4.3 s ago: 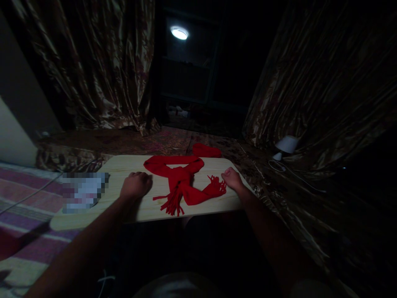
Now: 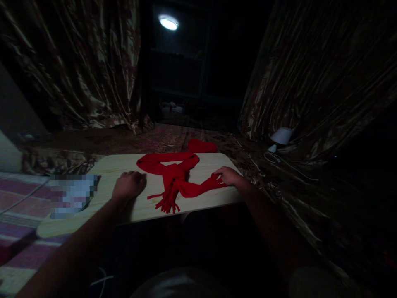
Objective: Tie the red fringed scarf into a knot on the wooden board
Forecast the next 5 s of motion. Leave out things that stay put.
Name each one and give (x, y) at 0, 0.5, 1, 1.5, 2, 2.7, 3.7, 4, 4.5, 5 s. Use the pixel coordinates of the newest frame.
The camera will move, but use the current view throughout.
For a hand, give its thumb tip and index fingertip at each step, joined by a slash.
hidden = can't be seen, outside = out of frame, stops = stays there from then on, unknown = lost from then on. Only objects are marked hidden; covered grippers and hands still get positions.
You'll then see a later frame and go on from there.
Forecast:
right hand: (222, 177)/(215, 175) (223, 176)/(217, 175) (230, 172)/(229, 172) (224, 182)/(221, 183) (236, 177)/(234, 176) (237, 181)/(236, 178) (237, 181)/(236, 178) (237, 181)/(237, 179) (237, 181)/(236, 179) (236, 177)/(235, 174)

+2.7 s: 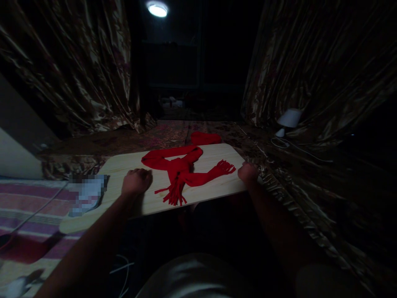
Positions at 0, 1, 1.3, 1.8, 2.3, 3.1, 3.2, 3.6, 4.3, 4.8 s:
left hand: (152, 173)/(150, 176) (151, 174)/(149, 175) (151, 173)/(148, 175) (151, 173)/(148, 175) (150, 173)/(149, 175) (182, 176)/(175, 171) (181, 177)/(175, 171) (181, 178)/(176, 171) (182, 178)/(181, 173) (182, 178)/(182, 172)
right hand: (243, 170)/(243, 166) (243, 169)/(243, 167) (243, 170)/(243, 167) (243, 170)/(243, 167) (242, 165)/(241, 163) (185, 168)/(185, 170) (185, 161)/(182, 162) (178, 167)/(184, 165) (179, 164)/(184, 163) (177, 159)/(183, 160)

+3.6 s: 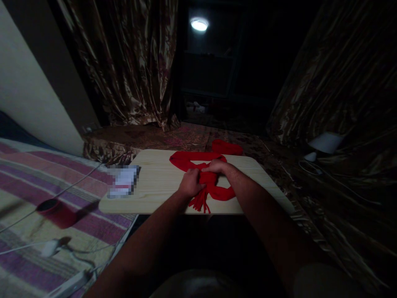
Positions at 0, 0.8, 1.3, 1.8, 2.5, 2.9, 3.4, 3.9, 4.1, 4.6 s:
red fringed scarf: (208, 176) (208, 176) (208, 174) (208, 170) (210, 167) (210, 166) (206, 170) stops
left hand: (204, 185)/(201, 176) (205, 185)/(205, 179) (205, 184)/(206, 179) (205, 185)/(205, 180) (205, 185)/(205, 180) (209, 184)/(207, 178) (195, 180)/(202, 177) (196, 179)/(199, 179) (195, 176)/(198, 175) (195, 174)/(194, 173)

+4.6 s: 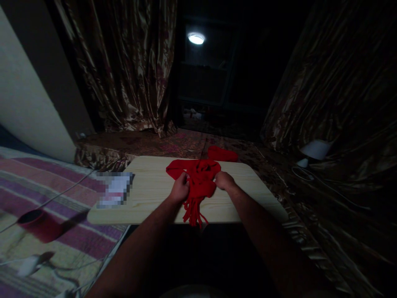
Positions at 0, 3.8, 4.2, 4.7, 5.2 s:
red fringed scarf: (200, 179) (196, 182) (203, 181) (212, 175) (205, 172)
left hand: (189, 182)/(189, 180) (185, 180)/(181, 172) (192, 191)/(190, 168) (182, 182)/(184, 182) (162, 173)/(161, 173)

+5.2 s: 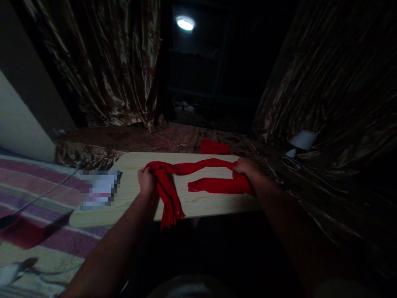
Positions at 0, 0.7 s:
right hand: (235, 167)/(238, 164) (228, 183)/(225, 181)

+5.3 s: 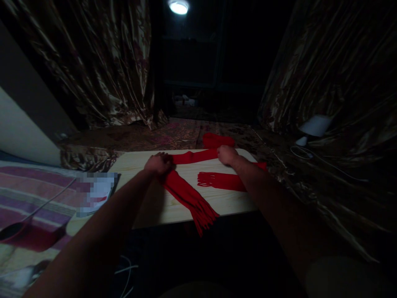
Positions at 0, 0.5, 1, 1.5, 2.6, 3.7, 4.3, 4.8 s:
red fringed scarf: (197, 156) (197, 155) (200, 158) (200, 157) (199, 154) (213, 153) (195, 155) (191, 155)
left hand: (171, 163)/(171, 158) (175, 167)/(170, 158) (173, 167)/(170, 158) (174, 164)/(172, 156) (179, 162)/(177, 153) unknown
right hand: (219, 155)/(218, 153) (227, 163)/(228, 158) (241, 150)/(236, 150) (238, 148)/(236, 148) (215, 158)/(218, 155) (197, 192)/(187, 175) (231, 161)/(228, 159) unknown

